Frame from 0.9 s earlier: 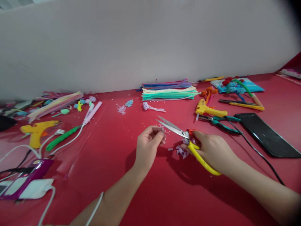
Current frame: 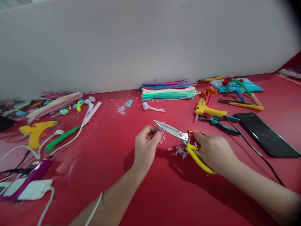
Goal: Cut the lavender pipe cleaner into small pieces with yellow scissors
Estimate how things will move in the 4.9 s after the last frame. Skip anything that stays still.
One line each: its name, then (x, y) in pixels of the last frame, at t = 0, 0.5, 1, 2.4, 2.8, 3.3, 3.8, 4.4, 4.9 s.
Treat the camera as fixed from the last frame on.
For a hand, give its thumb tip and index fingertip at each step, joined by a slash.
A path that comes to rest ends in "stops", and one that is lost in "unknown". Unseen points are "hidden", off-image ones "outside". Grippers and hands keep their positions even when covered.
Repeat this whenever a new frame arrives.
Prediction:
yellow and red scissors: (189, 141) (190, 133) (194, 115) (171, 107) stops
short lavender pipe cleaner piece: (160, 130) hidden hidden (191, 118) (190, 120) (173, 130) (165, 132) hidden hidden
small yellow glue gun: (207, 110) (207, 110) (207, 110) (207, 110) (207, 110) (207, 110) (206, 107) (225, 85) (218, 97)
pile of cut lavender pieces: (182, 151) (182, 151) (182, 151) (182, 151) (182, 151) (182, 151) (182, 151) (193, 137) (188, 137)
clump of lavender fuzz trimmings: (163, 136) (163, 136) (163, 136) (164, 130) (148, 126) (129, 122) stops
left hand: (161, 133)/(161, 135) (154, 132)/(154, 134) (154, 133)/(153, 136) (172, 134)/(163, 115) (135, 110)/(129, 102) (171, 133)/(173, 132) (165, 134)/(167, 136) (211, 163)/(212, 161) (190, 131)/(191, 132)
right hand: (188, 146)/(198, 144) (195, 138)/(194, 129) (197, 116)/(200, 113) (196, 115)/(196, 123) (195, 116)/(195, 123) (176, 127)/(177, 133) (208, 109)/(210, 106) (224, 104)/(222, 94) (219, 114)/(217, 105)

